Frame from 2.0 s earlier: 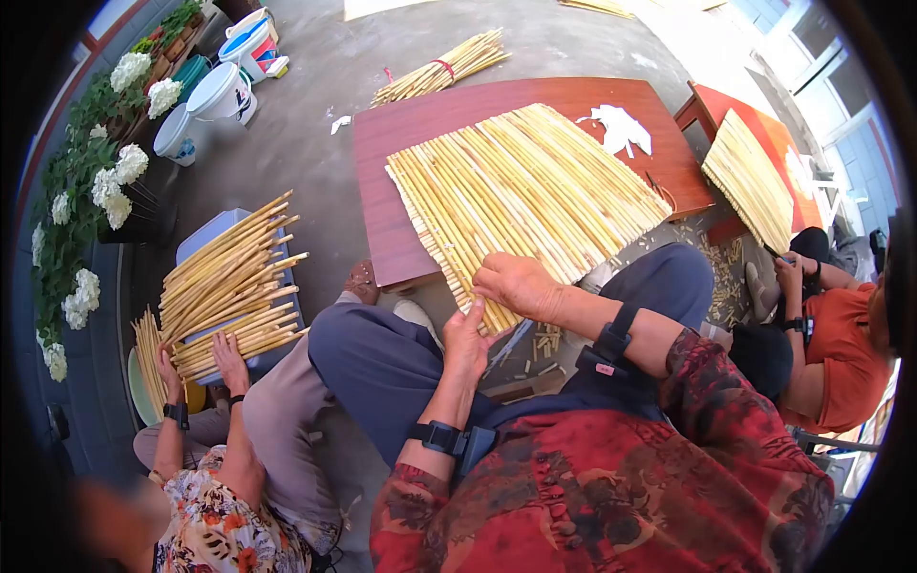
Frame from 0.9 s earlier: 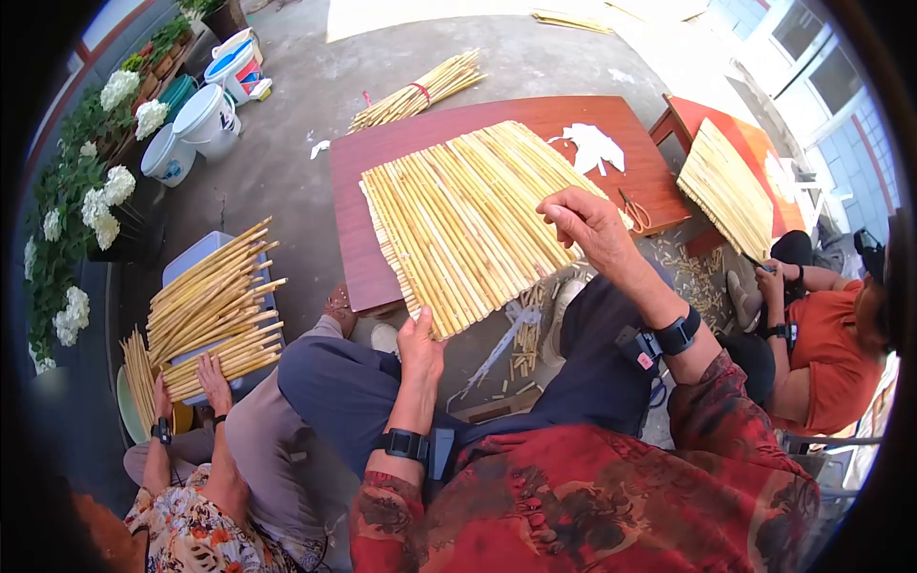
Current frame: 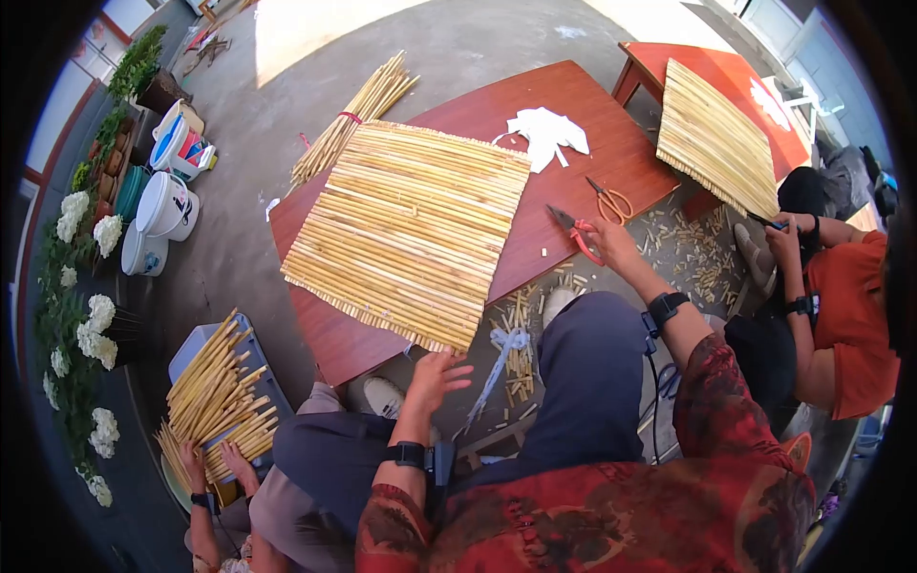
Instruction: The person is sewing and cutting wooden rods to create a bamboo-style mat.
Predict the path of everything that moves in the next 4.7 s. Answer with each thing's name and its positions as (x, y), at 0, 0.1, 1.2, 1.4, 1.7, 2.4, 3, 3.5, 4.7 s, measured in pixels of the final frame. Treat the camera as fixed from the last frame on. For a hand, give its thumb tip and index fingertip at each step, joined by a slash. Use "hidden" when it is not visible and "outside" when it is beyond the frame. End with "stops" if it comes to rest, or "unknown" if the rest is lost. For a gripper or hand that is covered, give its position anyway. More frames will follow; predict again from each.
bamboo-style rod mat: (411, 229) (413, 234) (404, 237) (404, 237) (404, 237) (401, 234) (399, 240) (397, 243) (390, 243)
red-handled pliers: (576, 232) (592, 228) (469, 352) (467, 350) (464, 347) (461, 341) (462, 344) (466, 349) (563, 233)
left hand: (453, 344)/(461, 351) (464, 349)/(469, 358) (477, 365)/(481, 356) (474, 361)/(478, 352) (471, 359)/(479, 351) (450, 337)/(458, 333) (456, 339)/(457, 325) (454, 337)/(458, 329) (407, 349)/(391, 334)
right hand: (598, 232)/(595, 223) (610, 223)/(606, 215) (486, 356)/(485, 349) (482, 356)/(484, 346) (474, 372)/(481, 343) (482, 368)/(484, 341) (485, 377)/(490, 348) (484, 379)/(492, 352) (562, 258)/(581, 241)

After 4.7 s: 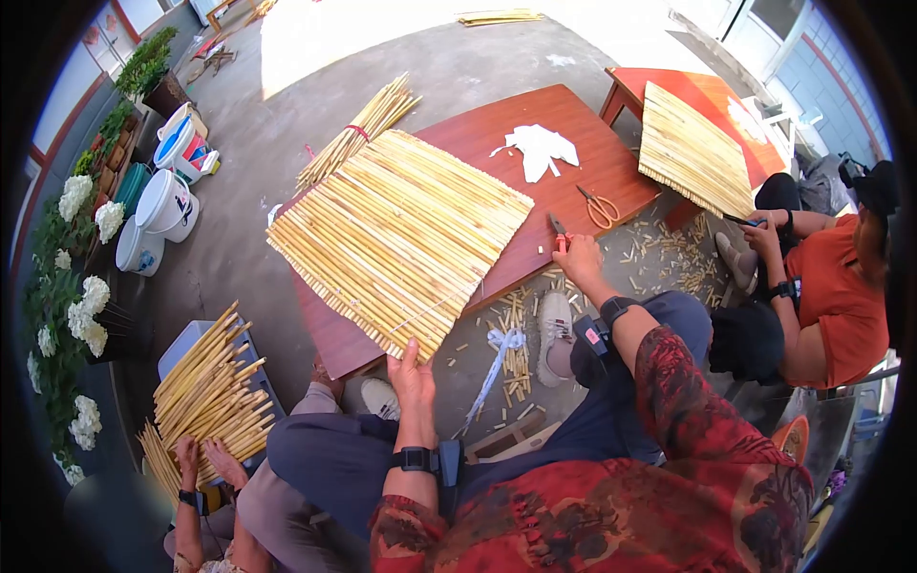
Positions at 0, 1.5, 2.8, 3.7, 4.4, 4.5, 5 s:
bamboo-style rod mat: (400, 236) (418, 244) (607, 375) (548, 211) (516, 203) (485, 194) (443, 180)
needle with white thread: hidden (523, 361) hidden hidden (528, 347) (571, 310) (617, 354)
left hand: (413, 339)/(396, 326) (371, 437)/(338, 399) (531, 491)/(540, 466) (440, 338)/(440, 267) (419, 308)/(414, 259) (400, 293)/(398, 247) (341, 251)/(336, 203)
right hand: (558, 256)/(575, 241) (608, 357)/(596, 370) (582, 496)/(582, 486) (564, 292)/(526, 345) (573, 373)/(534, 379) (611, 329)/(571, 336) (664, 383)/(651, 384)

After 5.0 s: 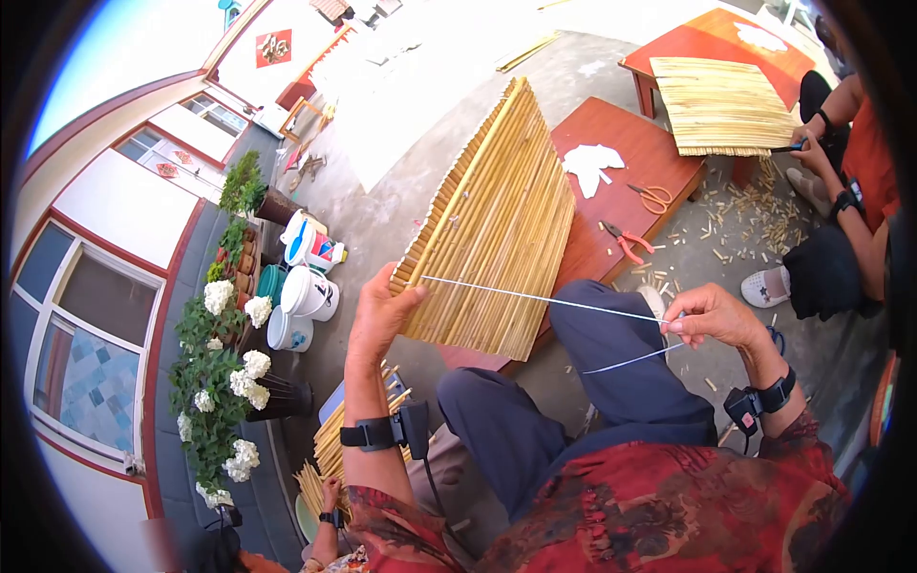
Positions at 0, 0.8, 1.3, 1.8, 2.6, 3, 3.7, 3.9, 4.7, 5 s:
bamboo-style rod mat: (491, 229) (449, 249) (447, 251) (441, 259) (442, 256) (455, 246) (490, 238) (489, 234) (497, 236) (526, 254)
needle with white thread: (630, 315) (663, 279) (687, 249) (640, 339) (575, 333) (433, 338) (438, 318) (439, 314) (465, 314) (498, 341)
left hand: (423, 289)/(417, 264) (388, 303)/(382, 283) (388, 319)/(381, 296) (394, 328)/(384, 303) (407, 332)/(396, 309) (414, 353)/(405, 331) (426, 342)/(416, 314) (427, 334)/(418, 306) (454, 337)/(441, 306) (484, 363)/(472, 327)
right hand: (680, 332)/(674, 335) (766, 278)/(765, 285) (783, 235)/(781, 232) (664, 349)/(657, 340) (572, 338)/(570, 331) (455, 342)/(451, 332) (463, 321)/(451, 312) (468, 319)/(450, 310) (491, 314)/(481, 308) (525, 346)/(512, 334)

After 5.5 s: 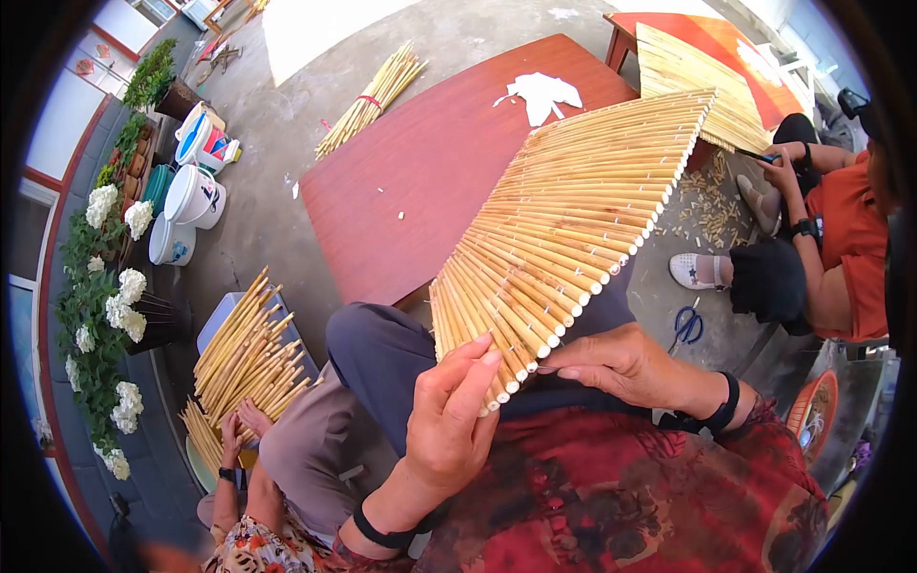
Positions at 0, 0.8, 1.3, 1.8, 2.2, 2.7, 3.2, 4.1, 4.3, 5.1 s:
bamboo-style rod mat: (559, 229) (560, 228) (559, 225) (557, 212) (549, 231) (553, 214) (550, 207) (541, 198) (531, 196) (542, 226)
left hand: (487, 390)/(494, 357) (512, 400)/(529, 380) (516, 396)/(526, 378) (511, 385)/(524, 361) (503, 378)/(500, 326) (518, 373)/(534, 337) (507, 368)/(523, 329) (486, 363)/(500, 322) (483, 360)/(495, 321) (511, 378)/(512, 348)
right hand: (572, 378)/(549, 361) (564, 385)/(556, 369) (558, 384)/(551, 363) (559, 367)/(546, 350) (582, 363)/(561, 348) (580, 362)/(560, 348) (569, 357)/(553, 333) (551, 348)/(534, 329) (537, 342)/(517, 317) (575, 339)/(550, 337)

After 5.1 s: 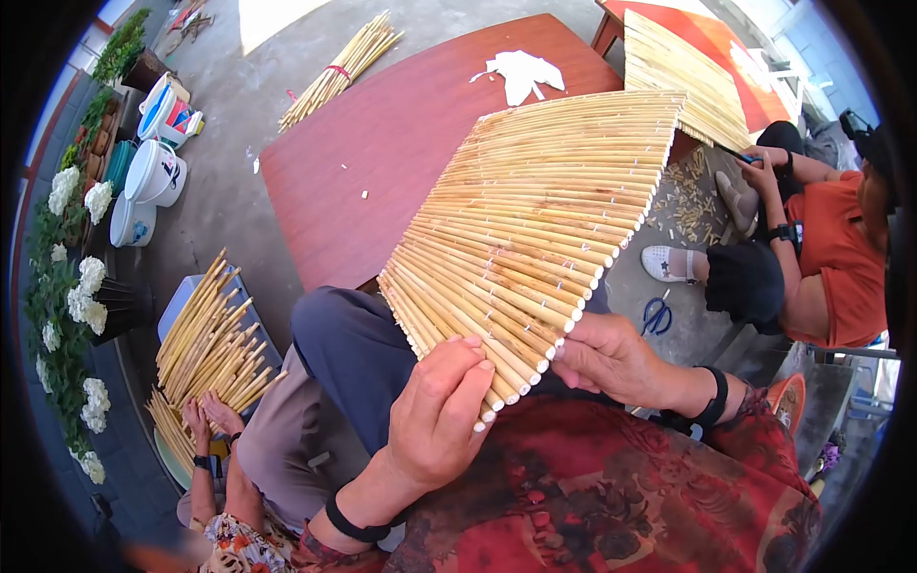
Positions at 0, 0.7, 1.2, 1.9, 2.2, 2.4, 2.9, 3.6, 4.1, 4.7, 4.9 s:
bamboo-style rod mat: (523, 229) (533, 211) (526, 216) (513, 216) (521, 217) (519, 218) (516, 220) (516, 223) (518, 230) (523, 221) (531, 225)
left hand: (485, 390)/(489, 365) (493, 387)/(515, 354) (497, 370)/(522, 342) (499, 369)/(513, 338) (503, 371)/(519, 342) (498, 372)/(513, 343) (498, 369)/(510, 340) (492, 372)/(504, 346) (496, 375)/(505, 351) (490, 367)/(492, 339) (493, 368)/(501, 334)
right hand: (554, 351)/(527, 347) (558, 350)/(525, 331) (544, 305)/(529, 341) (537, 296)/(524, 342) (549, 305)/(544, 341) (548, 306)/(536, 341) (539, 310)/(535, 350) (529, 309)/(541, 357) (537, 312)/(540, 363) (576, 269)/(544, 318) (580, 256)/(542, 275)

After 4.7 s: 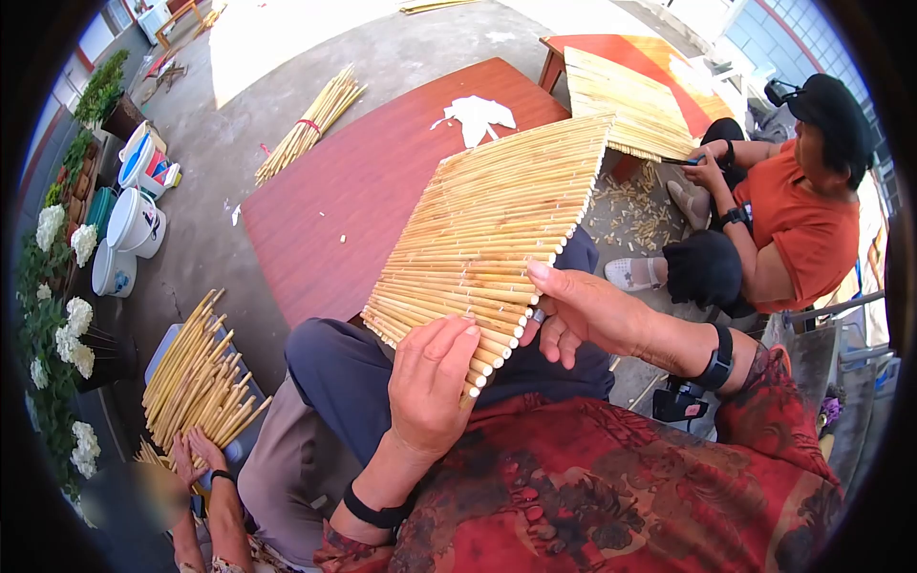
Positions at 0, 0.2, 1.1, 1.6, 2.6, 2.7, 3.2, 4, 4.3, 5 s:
bamboo-style rod mat: (487, 236) (492, 241) (361, 222) (365, 213) (361, 211) stops
red-handled pliers: hidden hidden (501, 197) (497, 191) (462, 290) (461, 302) (453, 303) (432, 290) (433, 291) (425, 285)
left hand: (474, 361)/(473, 327) (477, 363)/(480, 326) (384, 309)/(390, 282) (379, 313)/(382, 281) (459, 310)/(474, 309) (465, 309)/(481, 307) (457, 309)/(469, 307) (450, 306)/(455, 299) (449, 305)/(455, 294) (409, 300)/(413, 300)
right hand: (533, 259)/(515, 313) (536, 251)/(508, 278) (444, 235)/(446, 247) (508, 203)/(514, 193) (470, 292)/(473, 281) (471, 300)/(474, 290) (457, 299)/(463, 292) (447, 308)/(446, 282) (456, 308)/(447, 281) (447, 294)/(446, 279)

